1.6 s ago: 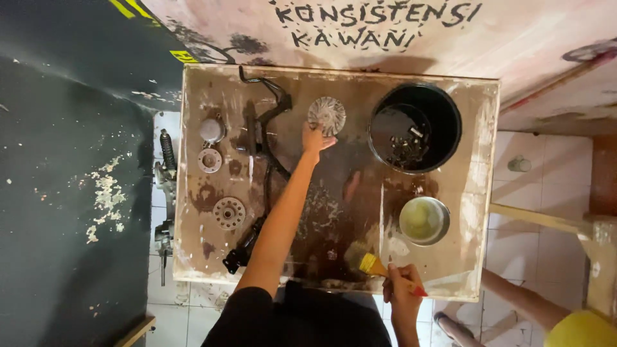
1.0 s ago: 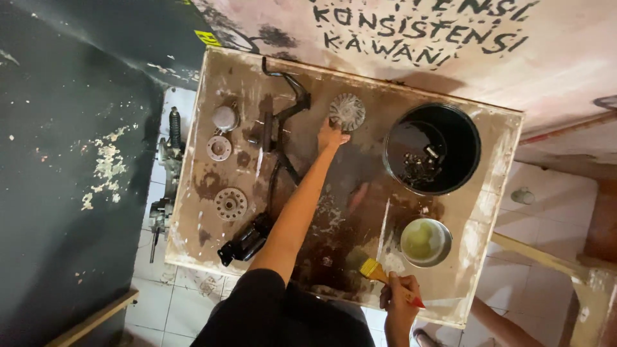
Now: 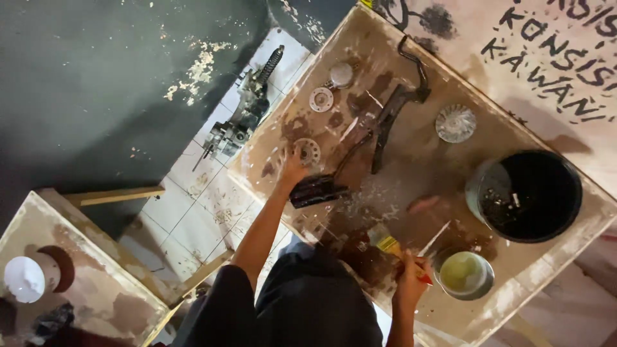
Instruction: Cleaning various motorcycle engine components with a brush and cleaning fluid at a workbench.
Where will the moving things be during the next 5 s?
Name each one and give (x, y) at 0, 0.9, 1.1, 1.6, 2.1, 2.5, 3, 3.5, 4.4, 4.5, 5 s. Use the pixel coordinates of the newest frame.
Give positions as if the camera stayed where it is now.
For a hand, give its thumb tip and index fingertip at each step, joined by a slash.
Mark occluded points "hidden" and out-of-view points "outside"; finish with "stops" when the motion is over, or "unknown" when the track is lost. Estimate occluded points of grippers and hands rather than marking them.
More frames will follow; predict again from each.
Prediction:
large perforated metal gear: (306, 152) (299, 150) (302, 149) (303, 151) (302, 164) (355, 198) (451, 302) (467, 301) (475, 277) (470, 272) (477, 279)
yellow paintbrush with red tip: (398, 253) (398, 257) (399, 259) (399, 266) (410, 276) (465, 299) (461, 291) (476, 313) (459, 297) (493, 310) (467, 314)
left hand: (313, 166)/(300, 142) (302, 156)/(301, 142) (304, 151)/(305, 139) (309, 151)/(301, 127) (312, 167)/(305, 149) (344, 193)/(360, 175) (431, 247)/(470, 255) (445, 239)/(487, 252) (456, 227)/(495, 229) (454, 224)/(488, 224) (456, 225)/(494, 229)
right hand: (410, 252)/(409, 261) (411, 259)/(411, 268) (410, 261)/(409, 270) (411, 267)/(409, 276) (421, 280)/(419, 286) (472, 299)/(467, 307) (465, 281)/(466, 287) (494, 330)/(481, 319) (459, 297)/(454, 296) (488, 320)/(484, 312) (445, 317)/(452, 310)

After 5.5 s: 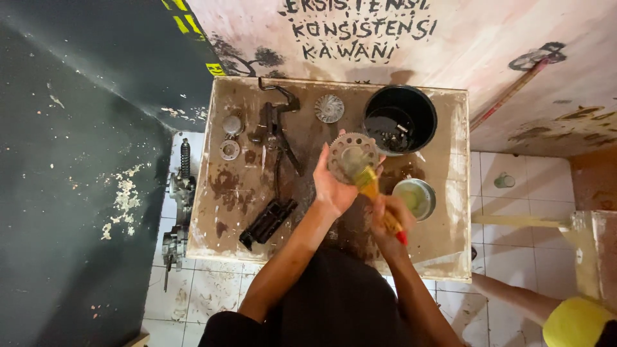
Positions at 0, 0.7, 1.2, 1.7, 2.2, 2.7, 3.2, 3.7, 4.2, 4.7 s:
large perforated metal gear: (353, 158) (345, 152) (345, 149) (352, 145) (353, 161) (355, 157) (359, 161) (351, 157) (344, 146) (345, 146)
yellow paintbrush with red tip: (375, 197) (401, 184) (383, 196) (360, 204) (385, 172) (385, 183) (363, 197) (394, 183) (382, 191) (367, 204)
left hand: (324, 144)/(347, 128) (313, 139)/(337, 123) (313, 136)/(341, 119) (321, 131)/(348, 113) (329, 141)/(353, 126) (327, 138)/(353, 123) (331, 141)/(356, 126) (322, 143)/(344, 125) (312, 135)/(340, 116) (314, 132)/(346, 116)
right hand: (388, 199)/(387, 200) (393, 196)/(390, 202) (378, 209)/(381, 204) (371, 210)/(373, 209) (394, 175)/(393, 177) (398, 216)/(376, 197) (372, 203)/(375, 202) (398, 187)/(393, 197) (376, 204)/(381, 207) (370, 209)/(375, 211)

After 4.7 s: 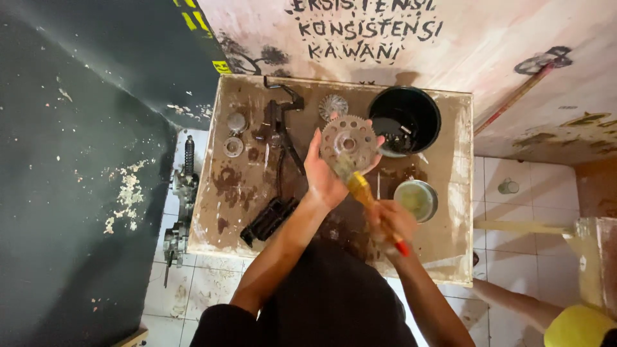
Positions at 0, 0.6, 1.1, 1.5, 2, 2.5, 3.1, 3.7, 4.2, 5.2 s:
large perforated metal gear: (348, 144) (347, 148) (350, 152) (344, 150) (346, 146) (347, 152) (355, 160) (354, 157) (349, 152) (349, 153)
yellow paintbrush with red tip: (368, 202) (360, 197) (352, 190) (363, 186) (372, 199) (395, 177) (392, 186) (390, 171) (365, 191) (382, 171)
left hand: (317, 129)/(350, 114) (317, 132)/(339, 115) (320, 133)/(343, 118) (314, 134)/(336, 117) (320, 131)/(337, 113) (318, 136)/(339, 120) (328, 142)/(349, 126) (322, 136)/(354, 124) (322, 136)/(348, 116) (326, 136)/(349, 116)
right hand: (371, 207)/(376, 210) (363, 205)/(365, 197) (363, 187)/(364, 193) (362, 197)/(366, 206) (392, 198)/(384, 204) (405, 181)/(400, 190) (405, 185)/(398, 193) (396, 178)/(393, 185) (360, 201)/(365, 199) (383, 189)/(373, 189)

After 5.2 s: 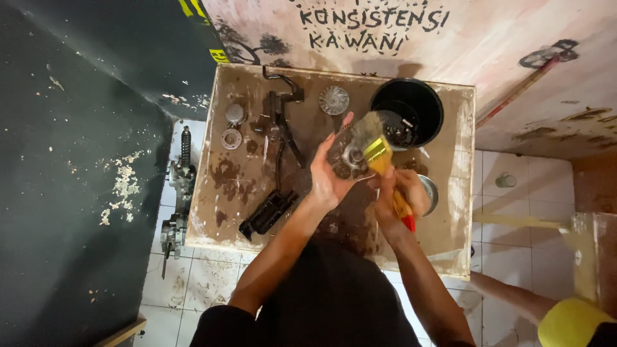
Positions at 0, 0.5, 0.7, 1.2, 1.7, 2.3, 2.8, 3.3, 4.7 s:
large perforated metal gear: (352, 152) (352, 148) (354, 146) (350, 143) (344, 145) (348, 140) (347, 146) (349, 144) (354, 154)
yellow paintbrush with red tip: (386, 172) (356, 200) (360, 195) (387, 190) (390, 199) (376, 199) (378, 197) (384, 187) (382, 185)
left hand: (329, 135)/(352, 114) (325, 131)/(346, 109) (324, 131)/(344, 108) (319, 127)/(342, 108) (316, 130)/(336, 108) (322, 130)/(345, 116) (322, 132)/(342, 115) (324, 131)/(343, 113) (329, 137)/(353, 123)
right hand: (386, 191)/(377, 190) (365, 202)/(367, 200) (364, 201)/(366, 197) (378, 205)/(382, 207) (384, 202)/(387, 200) (381, 197)/(377, 203) (400, 176)/(394, 187) (389, 187)/(389, 194) (377, 193)/(375, 194)

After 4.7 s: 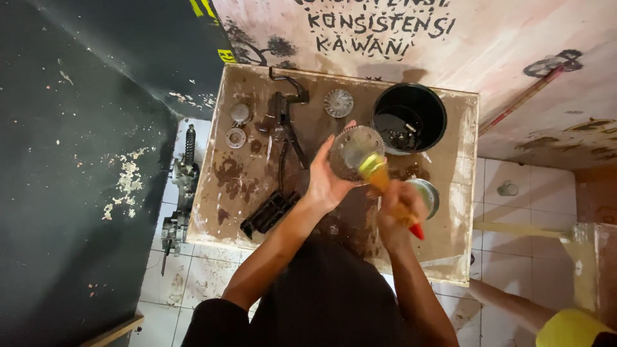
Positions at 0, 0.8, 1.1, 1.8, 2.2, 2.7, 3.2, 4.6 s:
large perforated metal gear: (357, 153) (362, 147) (360, 147) (359, 136) (362, 148) (358, 146) (356, 147) (360, 153)
yellow paintbrush with red tip: (384, 185) (380, 191) (385, 189) (388, 193) (376, 197) (385, 181) (393, 177) (388, 183)
left hand: (332, 136)/(357, 123) (335, 132)/(357, 113) (332, 131)/(366, 116) (346, 136)/(350, 131) (329, 125)/(374, 123) (320, 125)/(367, 124) (318, 124)/(360, 114) (329, 125)/(370, 119)
right hand: (378, 194)/(376, 194) (394, 192)/(388, 197) (402, 195)/(399, 198) (395, 199)/(389, 203) (387, 200)/(387, 196) (401, 191)/(397, 188) (390, 188)/(384, 184) (386, 190)/(379, 190)

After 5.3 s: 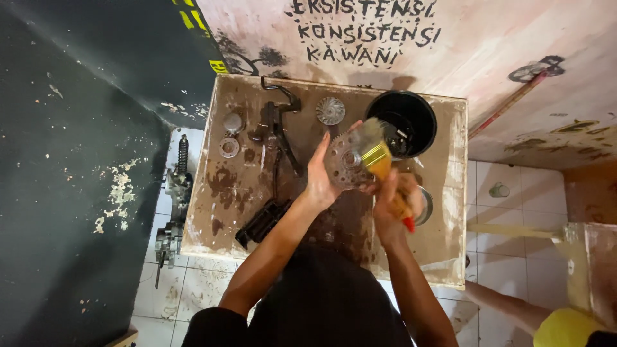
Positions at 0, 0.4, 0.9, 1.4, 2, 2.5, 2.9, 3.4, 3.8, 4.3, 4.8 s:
large perforated metal gear: (353, 159) (346, 154) (347, 154) (349, 155) (350, 154) (350, 157) (349, 150) (344, 146) (348, 147) (345, 157) (346, 154)
yellow paintbrush with red tip: (386, 173) (365, 198) (367, 195) (383, 188) (368, 198) (386, 187) (359, 206) (383, 187) (360, 204) (385, 185) (370, 197)
left hand: (324, 131)/(362, 123) (319, 129)/(353, 115) (320, 128)/(355, 116) (323, 127)/(359, 117) (324, 128)/(361, 117) (325, 128)/(360, 120) (319, 127)/(353, 112) (312, 129)/(340, 110) (315, 131)/(345, 112) (317, 133)/(349, 118) (320, 132)/(353, 118)
right hand: (383, 190)/(381, 178) (392, 177)/(380, 182) (383, 193)/(378, 196) (394, 183)/(389, 188) (384, 194)/(379, 198) (384, 196)/(382, 196) (392, 186)/(388, 190) (389, 194)/(386, 194) (371, 204)/(376, 203) (377, 203)/(374, 201) (371, 206)/(374, 205)

